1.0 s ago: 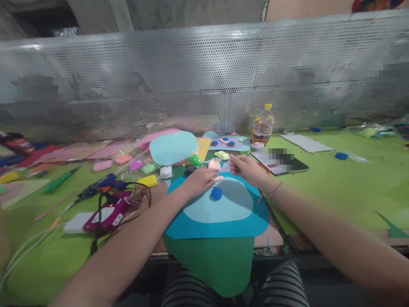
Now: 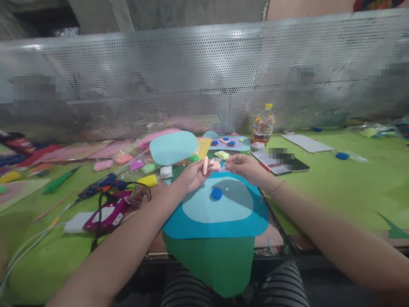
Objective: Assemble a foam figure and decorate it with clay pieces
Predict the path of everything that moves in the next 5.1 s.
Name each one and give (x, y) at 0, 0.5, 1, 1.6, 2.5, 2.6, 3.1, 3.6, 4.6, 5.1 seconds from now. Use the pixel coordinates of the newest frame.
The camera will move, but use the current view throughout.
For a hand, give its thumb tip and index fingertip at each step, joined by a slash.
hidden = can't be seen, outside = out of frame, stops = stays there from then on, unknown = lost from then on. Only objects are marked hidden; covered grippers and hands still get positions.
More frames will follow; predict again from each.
elongated pale pink clay piece: (205, 165) (212, 168) (214, 170) (225, 178) (227, 181) stops
left hand: (206, 161)/(209, 163) (216, 165)/(216, 164) (218, 167)/(219, 165) (232, 177)/(223, 175) (235, 180)/(225, 176) (235, 179)/(225, 175) (234, 177)/(225, 176) (233, 176)/(227, 176) (231, 176)/(229, 177) (232, 177)/(231, 176)
right hand: (226, 167)/(228, 164) (230, 156)/(235, 169) (228, 159)/(233, 169) (223, 162)/(237, 172) stops

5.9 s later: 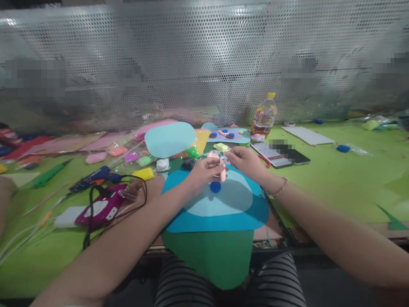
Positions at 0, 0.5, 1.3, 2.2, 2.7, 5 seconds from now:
elongated pale pink clay piece: (223, 172) (220, 168) (218, 167) (214, 165) (213, 165) (221, 172)
left hand: (227, 166)/(226, 166) (222, 161)/(223, 159) (221, 160)/(220, 167) (218, 159)/(217, 158) (217, 160)/(216, 160) (166, 170)/(166, 168)
right hand: (225, 153)/(234, 163) (229, 156)/(218, 152) (228, 158)/(214, 154) (230, 152)/(232, 156) (228, 160)/(217, 148) (220, 175)/(223, 176)

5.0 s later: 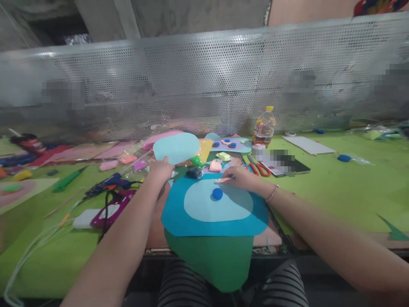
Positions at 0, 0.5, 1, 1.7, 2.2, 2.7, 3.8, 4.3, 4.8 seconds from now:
elongated pale pink clay piece: (222, 180) (225, 183) (225, 183) (225, 183) (225, 183) (225, 183) (225, 183) (223, 182) (217, 171)
white clay in plastic wrapper: (172, 174) (199, 164) (213, 174) (214, 177) (214, 174) (212, 171) (183, 173) stops
left hand: (172, 177)/(172, 175) (200, 172)/(199, 162) (219, 181)/(213, 175) (223, 185)/(219, 177) (223, 181)/(218, 170) (221, 177)/(216, 167) (219, 183)/(223, 179) (217, 180)/(220, 177) (219, 177)/(220, 167)
right hand: (222, 182)/(225, 183) (225, 171)/(220, 170) (220, 174)/(216, 174) (221, 178)/(218, 178) (222, 171)/(221, 173) (232, 155)/(233, 160) (230, 172)/(224, 174) (224, 186)/(224, 183) (219, 173)/(218, 178)

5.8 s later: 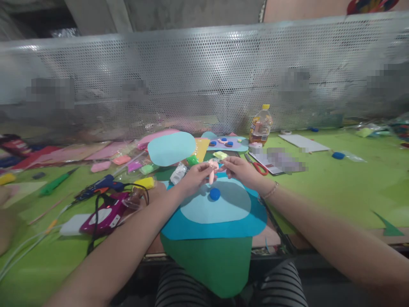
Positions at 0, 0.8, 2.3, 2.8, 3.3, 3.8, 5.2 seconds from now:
elongated pale pink clay piece: (212, 175) (210, 176) (206, 170) (208, 169) (211, 169) (209, 172) (211, 185)
left hand: (216, 167)/(216, 170) (218, 169)/(219, 171) (210, 161)/(207, 171) (212, 161)/(211, 169) (215, 166)/(215, 170) (217, 168)/(214, 173) (214, 172)/(215, 177)

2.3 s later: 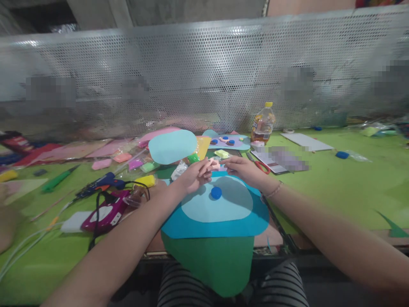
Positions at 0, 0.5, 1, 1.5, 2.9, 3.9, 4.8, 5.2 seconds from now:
elongated pale pink clay piece: (208, 168) (209, 167) (212, 168) (211, 170) (212, 183) stops
left hand: (211, 159)/(209, 169) (213, 159)/(212, 167) (217, 165)/(216, 168) (218, 167)/(215, 172) (216, 170)/(217, 175) (215, 171)/(214, 177) (214, 170)/(216, 169) (215, 174)/(216, 175)
right hand: (224, 165)/(221, 165) (224, 165)/(221, 164) (223, 164)/(221, 162) (223, 162)/(224, 166) (226, 161)/(230, 169) (225, 168)/(222, 166) (224, 169)/(225, 170) (222, 174)/(221, 173)

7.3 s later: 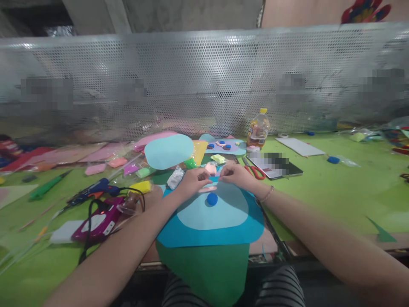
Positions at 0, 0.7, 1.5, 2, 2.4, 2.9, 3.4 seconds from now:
left hand: (211, 182)/(210, 180) (213, 181)/(212, 182) (216, 178)/(212, 170) (217, 181)/(214, 170) (217, 183)/(216, 171) (206, 195)/(213, 190) unknown
right hand: (219, 179)/(222, 179) (220, 176)/(219, 177) (221, 175)/(212, 177) (218, 181)/(212, 179) (217, 184)/(214, 183) (221, 173)/(221, 177) (221, 174)/(227, 181)

